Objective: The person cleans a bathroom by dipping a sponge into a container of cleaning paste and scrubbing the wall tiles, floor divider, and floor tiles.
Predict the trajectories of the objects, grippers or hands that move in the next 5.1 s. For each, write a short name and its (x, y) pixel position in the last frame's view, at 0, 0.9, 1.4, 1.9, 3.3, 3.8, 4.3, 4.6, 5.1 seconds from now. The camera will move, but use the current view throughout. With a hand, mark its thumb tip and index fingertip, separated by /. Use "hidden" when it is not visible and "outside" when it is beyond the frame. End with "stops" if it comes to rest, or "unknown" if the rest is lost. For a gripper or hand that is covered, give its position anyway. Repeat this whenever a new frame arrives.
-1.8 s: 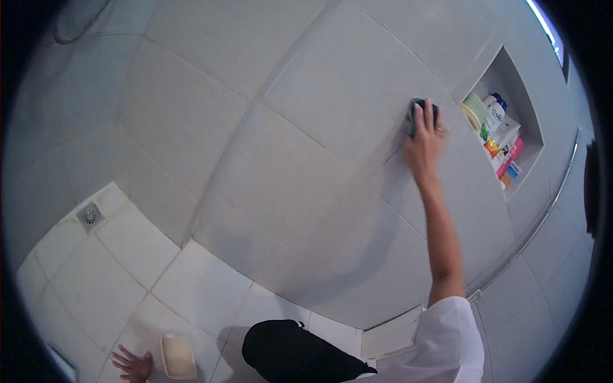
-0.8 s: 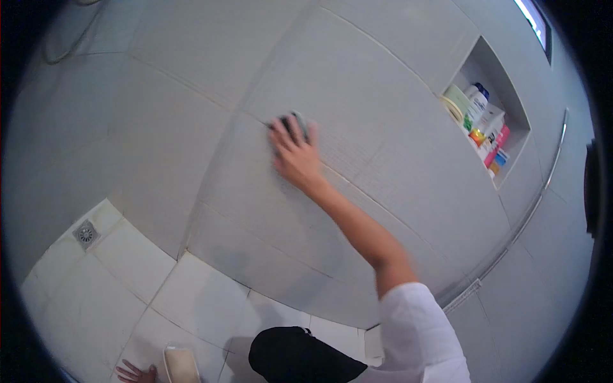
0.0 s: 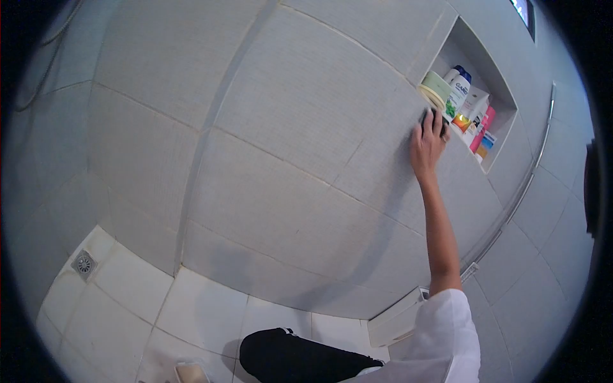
green and white scrub sponge: (434, 123) (251, 129) (214, 170) (201, 214) (268, 259) (207, 261) (195, 241) (188, 260) (178, 257)
left hand: outside/(142, 382) outside/(139, 382) outside outside outside outside unknown
right hand: (417, 124)/(427, 109) (242, 155)/(234, 135) (208, 186)/(201, 171) (202, 226)/(192, 214) (273, 268)/(263, 259) (209, 268)/(200, 259) (194, 256)/(188, 246) (187, 262)/(188, 254) (176, 254)/(178, 248)

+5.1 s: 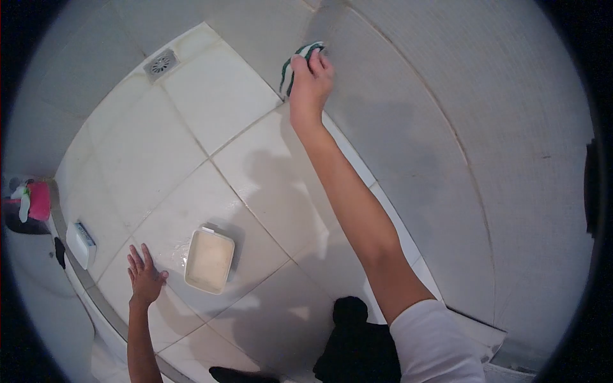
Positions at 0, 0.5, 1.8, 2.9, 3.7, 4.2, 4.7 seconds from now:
green and white scrub sponge: (300, 65) hidden (309, 113) (227, 139) (273, 156) (301, 167) (271, 148)
right hand: (297, 56)/(309, 53) (240, 6)/outside (302, 130)/(301, 106) (230, 156)/(224, 139) unknown

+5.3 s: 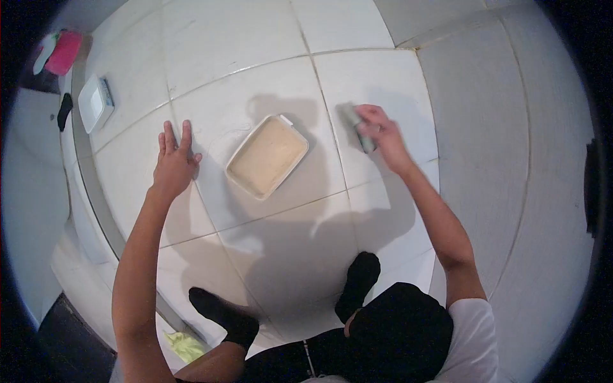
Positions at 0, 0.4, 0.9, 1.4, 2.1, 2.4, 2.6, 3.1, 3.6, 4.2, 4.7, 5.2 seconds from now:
green and white scrub sponge: (357, 128) (362, 134) (307, 155) (279, 134) (279, 179) (313, 175) (365, 120) (354, 141) (391, 111) (367, 54) (372, 39) (368, 12)
tub of beige cleaning paste: (267, 157) (267, 157) (280, 161) (289, 169) (277, 168) (275, 170) (271, 198) (286, 235) stops
left hand: (195, 156)/(186, 120) (225, 155)/(226, 150) (253, 174)/(252, 161) (269, 191)/(263, 169) (251, 193)/(252, 169) (245, 195)/(246, 171) (238, 212)/(245, 191) (195, 159)/(193, 136) (200, 159)/(194, 134) stops
right hand: (362, 126)/(355, 106) (376, 141)/(356, 114) (318, 169)/(304, 141) (288, 139)/(293, 134) (300, 186)/(279, 179) (324, 189)/(301, 172) (358, 137)/(356, 112) (345, 155)/(340, 136) (383, 127)/(381, 113) (351, 69)/(352, 51) (357, 37)/(373, 29) outside/(362, 8)

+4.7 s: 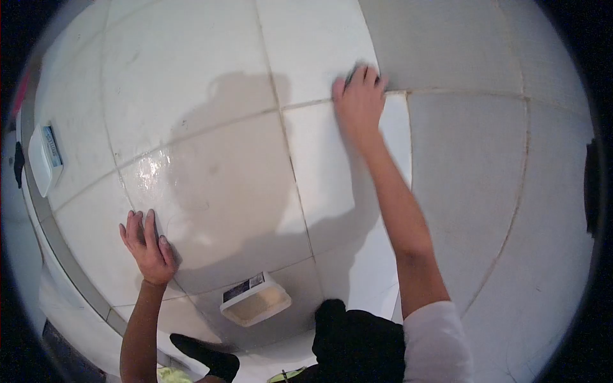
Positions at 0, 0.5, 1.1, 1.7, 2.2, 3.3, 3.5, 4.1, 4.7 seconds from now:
green and white scrub sponge: (360, 82) (360, 43) (293, 75) (329, 71) (301, 87) (299, 106) (318, 52) (272, 1) (143, 46)
right hand: (341, 79)/(363, 68) (328, 19)/(353, 34) (267, 88)/(284, 69) (307, 98)/(318, 67) (293, 99)/(291, 68) (286, 109)/(285, 84) (302, 65)/(304, 44) (249, 14)/(253, 3) (131, 69)/(128, 47)

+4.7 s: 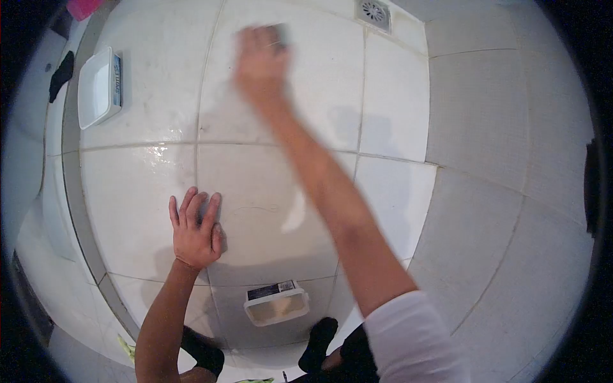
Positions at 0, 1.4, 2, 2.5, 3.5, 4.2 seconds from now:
green and white scrub sponge: (268, 40) (297, 23) (337, 27) (257, 33) outside (161, 8)
right hand: (246, 54)/(253, 32) (267, 41)/(267, 24) (312, 24)/(322, 10) (233, 46)/(235, 27) (235, 6)/outside (148, 27)/(152, 7)

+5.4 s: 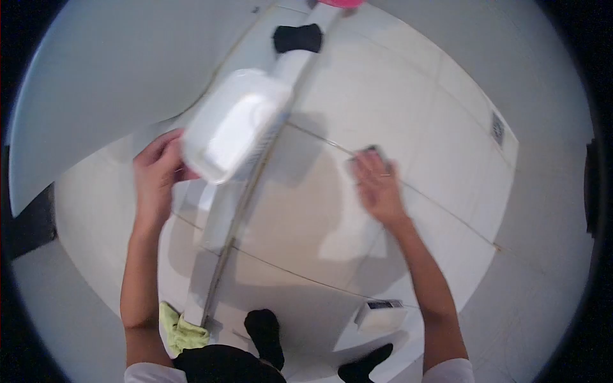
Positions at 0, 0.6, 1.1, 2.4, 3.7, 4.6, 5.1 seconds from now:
green and white scrub sponge: (370, 162) (339, 159) (301, 143) (276, 88) (392, 315) (344, 280) (263, 135)
white plastic tub with blue label: (236, 124) (183, 173) stops
left hand: (179, 136)/(187, 132) (163, 186)/(154, 172) (266, 180)/(267, 157) (285, 257)/(277, 215) unknown
right hand: (363, 183)/(356, 160) (326, 181)/(323, 157) (281, 167)/(281, 143) (268, 111)/(263, 88) (383, 317)/(390, 318) (345, 294)/(345, 256) (262, 158)/(242, 135)

